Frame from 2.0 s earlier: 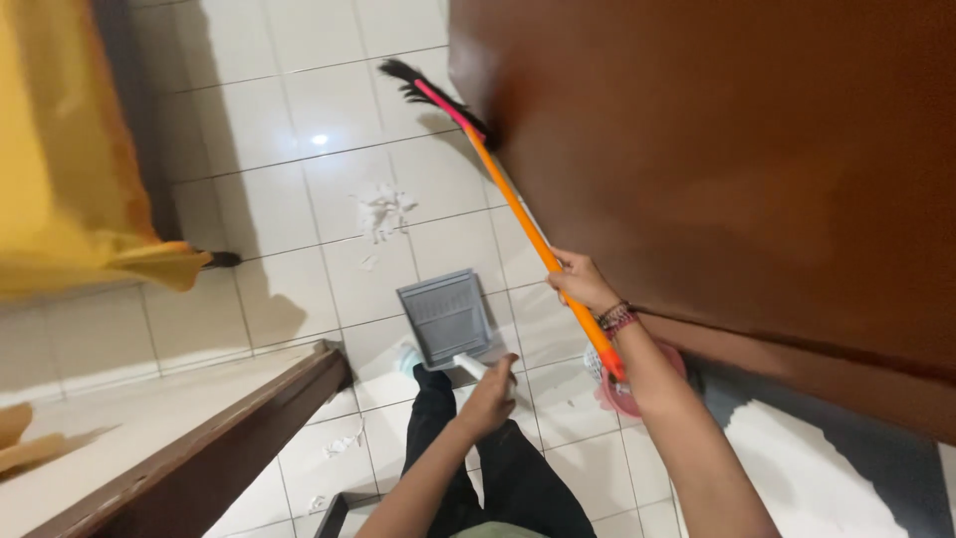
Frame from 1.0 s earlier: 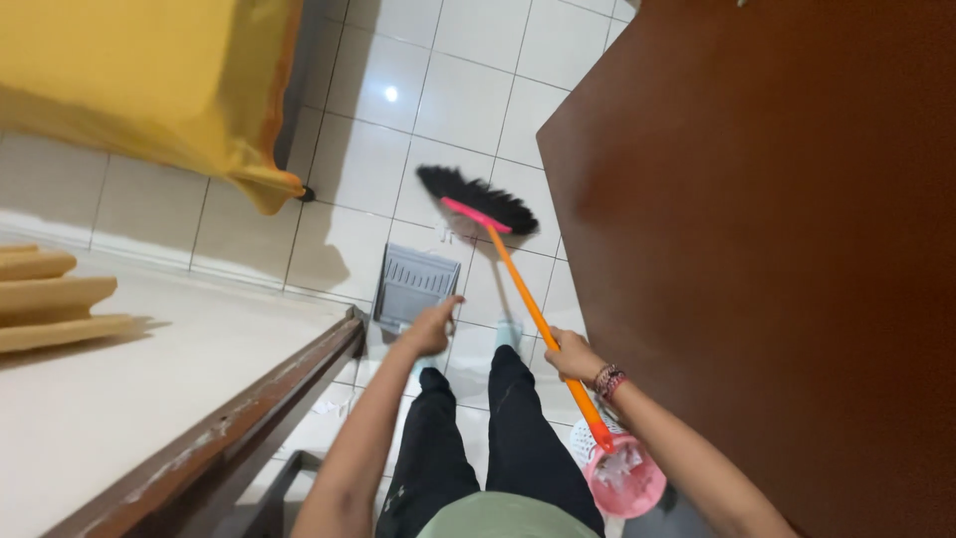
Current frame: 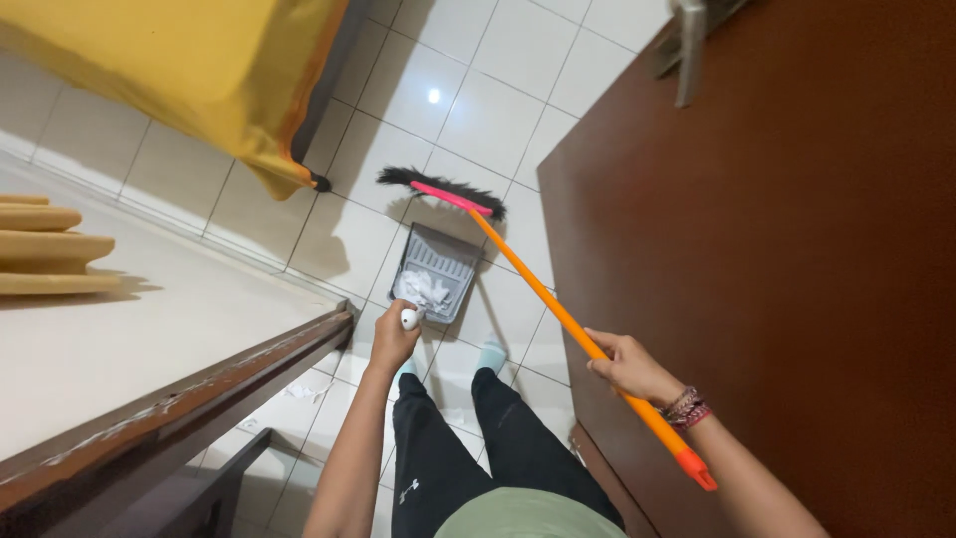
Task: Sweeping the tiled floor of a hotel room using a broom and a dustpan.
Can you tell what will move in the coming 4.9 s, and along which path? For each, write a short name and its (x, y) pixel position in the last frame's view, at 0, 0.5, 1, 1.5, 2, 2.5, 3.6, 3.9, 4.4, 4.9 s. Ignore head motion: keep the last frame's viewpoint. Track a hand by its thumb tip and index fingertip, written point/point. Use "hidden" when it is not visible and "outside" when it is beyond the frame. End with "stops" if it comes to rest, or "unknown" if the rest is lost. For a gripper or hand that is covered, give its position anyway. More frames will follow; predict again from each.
broom with orange handle: (538, 287) (514, 265) (543, 273) (510, 301) (443, 268) (511, 303) (558, 367) (513, 386) (484, 457) (466, 535)
gray long-handled dustpan: (436, 276) (428, 287) (430, 279) (422, 311) (429, 310) (420, 325) (473, 259) (439, 283) (481, 329) (484, 409)
pile of white paper scraps: (423, 290) (418, 302) (414, 293) (412, 323) (428, 324) (424, 334) (437, 258) (408, 263) (447, 289) (451, 322)
left hand: (416, 322)/(412, 307) (406, 319)/(401, 306) (399, 337)/(392, 321) (389, 346)/(384, 332) (404, 380)/(394, 370) (396, 375)/(386, 365) (396, 272)/(403, 257) (368, 277)/(383, 271) (412, 323)/(417, 308) (438, 393)/(453, 386)
right hand: (589, 364)/(580, 331) (550, 332)/(544, 306) (603, 360)/(595, 323) (565, 364)/(556, 343) (521, 323)/(503, 300) (588, 341)/(572, 325) (559, 483)/(572, 448) (478, 463)/(501, 440) outside/(457, 516) outside

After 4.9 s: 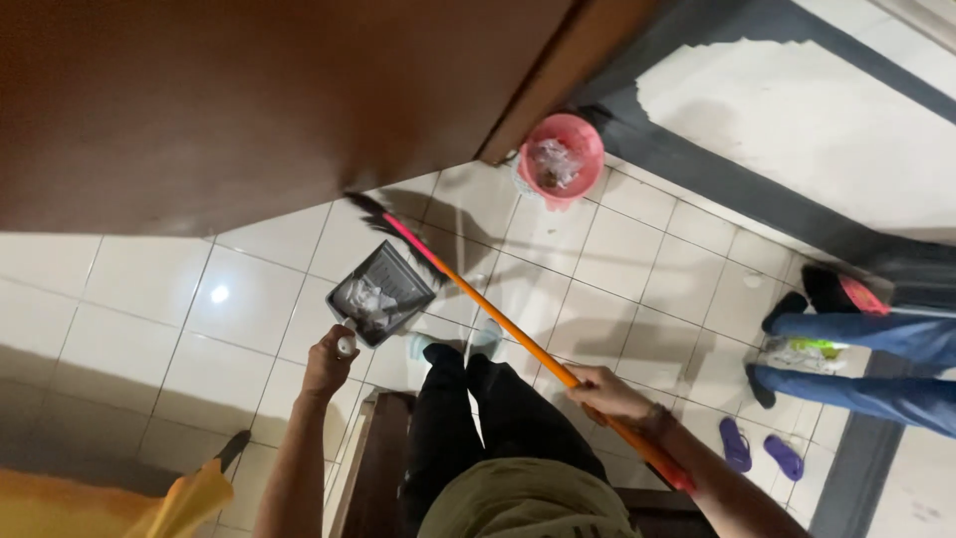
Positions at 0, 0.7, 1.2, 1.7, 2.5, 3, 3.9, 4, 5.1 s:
broom with orange handle: (493, 314) (575, 340) (701, 352) (805, 316) (795, 327) (784, 326) (867, 264) (878, 261) (900, 226)
gray long-handled dustpan: (379, 296) (503, 271) (607, 270) (687, 182) (696, 168) (698, 216) (665, 172) (686, 164) (744, 151)
pile of white paper scraps: (367, 302) (486, 268) (588, 266) (676, 196) (682, 175) (694, 227) (670, 175) (692, 166) (560, 163)
left hand: (360, 347)/(350, 332) (489, 308)/(497, 298) (525, 313)/(523, 290) (542, 201)/(527, 193) (635, 154)/(627, 148) (719, 112)/(705, 94) outside outside outside
right hand: (567, 394)/(557, 361) (621, 434)/(617, 410) outside/(853, 510) (859, 448)/(837, 430) (837, 438)/(825, 407) (816, 441)/(813, 402) (945, 339)/(903, 313) (954, 326)/(913, 312) outside

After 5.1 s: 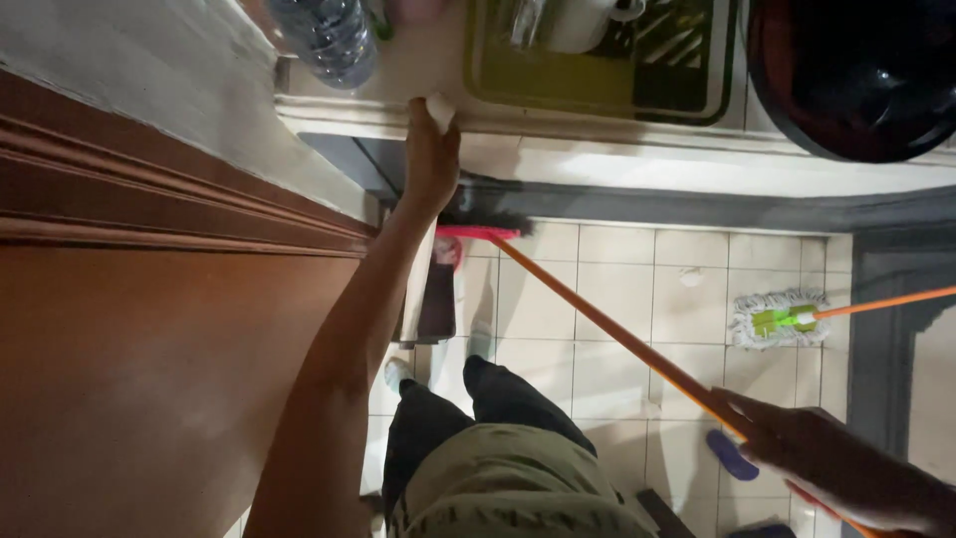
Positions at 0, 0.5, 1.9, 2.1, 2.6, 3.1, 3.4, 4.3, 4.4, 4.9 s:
broom with orange handle: (612, 329) (571, 338) (578, 392) (518, 415) (490, 469) (479, 476) (560, 515) (560, 497) (570, 496) (741, 521)
gray long-handled dustpan: (429, 303) (417, 325) (362, 378) (362, 367) (360, 367) (355, 384) (355, 432) (406, 400) (416, 413) (679, 435)
left hand: (455, 119)/(434, 98) (437, 152)/(406, 120) (363, 406)/(352, 387) (374, 398)/(368, 385) (362, 395)/(355, 381) (350, 418)/(340, 405) (329, 461)/(322, 446) (516, 280)/(496, 246) (532, 305)/(519, 272) (675, 464)/(689, 446)
right hand: (700, 420)/(685, 381) (661, 434)/(632, 377) (588, 450)/(587, 428) (518, 471)/(516, 455) outside/(519, 518) outside/(518, 515) outside outside outside outside

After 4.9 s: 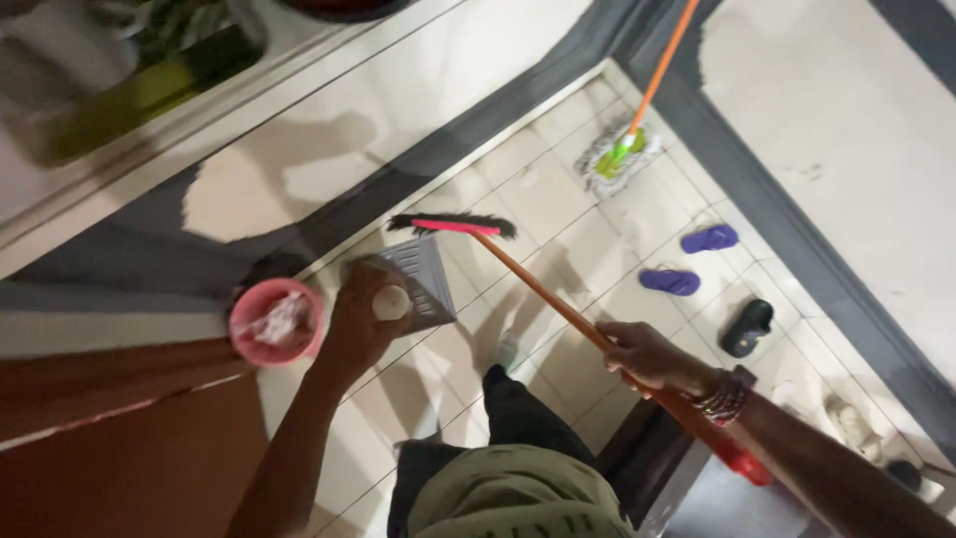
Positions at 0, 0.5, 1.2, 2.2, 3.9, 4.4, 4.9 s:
broom with orange handle: (568, 314) (581, 237) (655, 195) (637, 116) (629, 39) stops
gray long-handled dustpan: (414, 285) (493, 204) (515, 161) (598, 124) (592, 114) (592, 114) hidden
left hand: (406, 308)/(391, 285) (521, 191)/(518, 168) (581, 97)/(585, 76) (664, 22)/(669, 13) (664, 33)/(651, 27) (605, 126)/(601, 129) (439, 302)/(432, 303)
right hand: (605, 356)/(590, 333) (640, 249)/(632, 232) (762, 113)/(744, 113) outside outside (602, 112)/(594, 114) (443, 171)/(436, 173)

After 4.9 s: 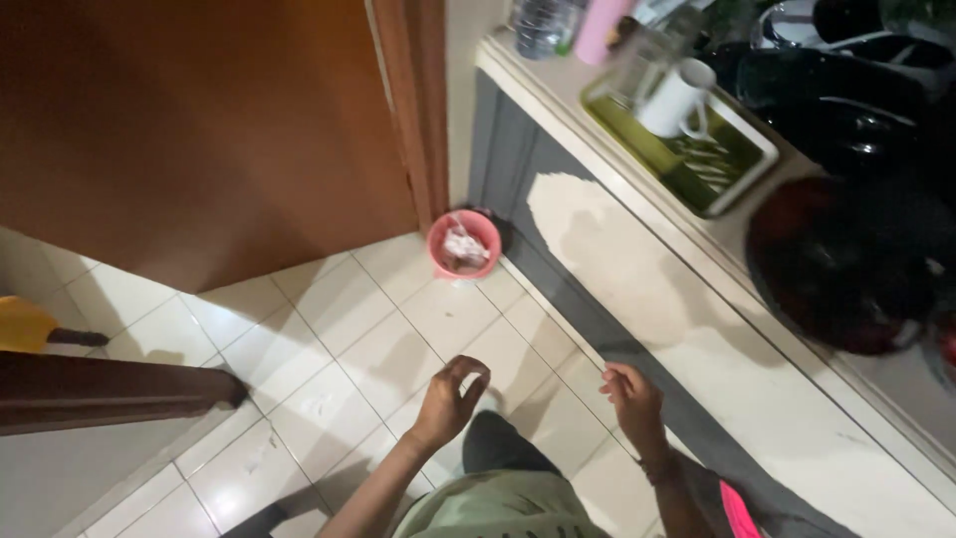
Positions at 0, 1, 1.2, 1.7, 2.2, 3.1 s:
brown wooden door: (202, 134) (194, 7) outside outside outside hidden
left hand: (483, 379)/(482, 372) outside outside outside outside outside
right hand: (611, 371)/(607, 365) outside outside outside outside outside

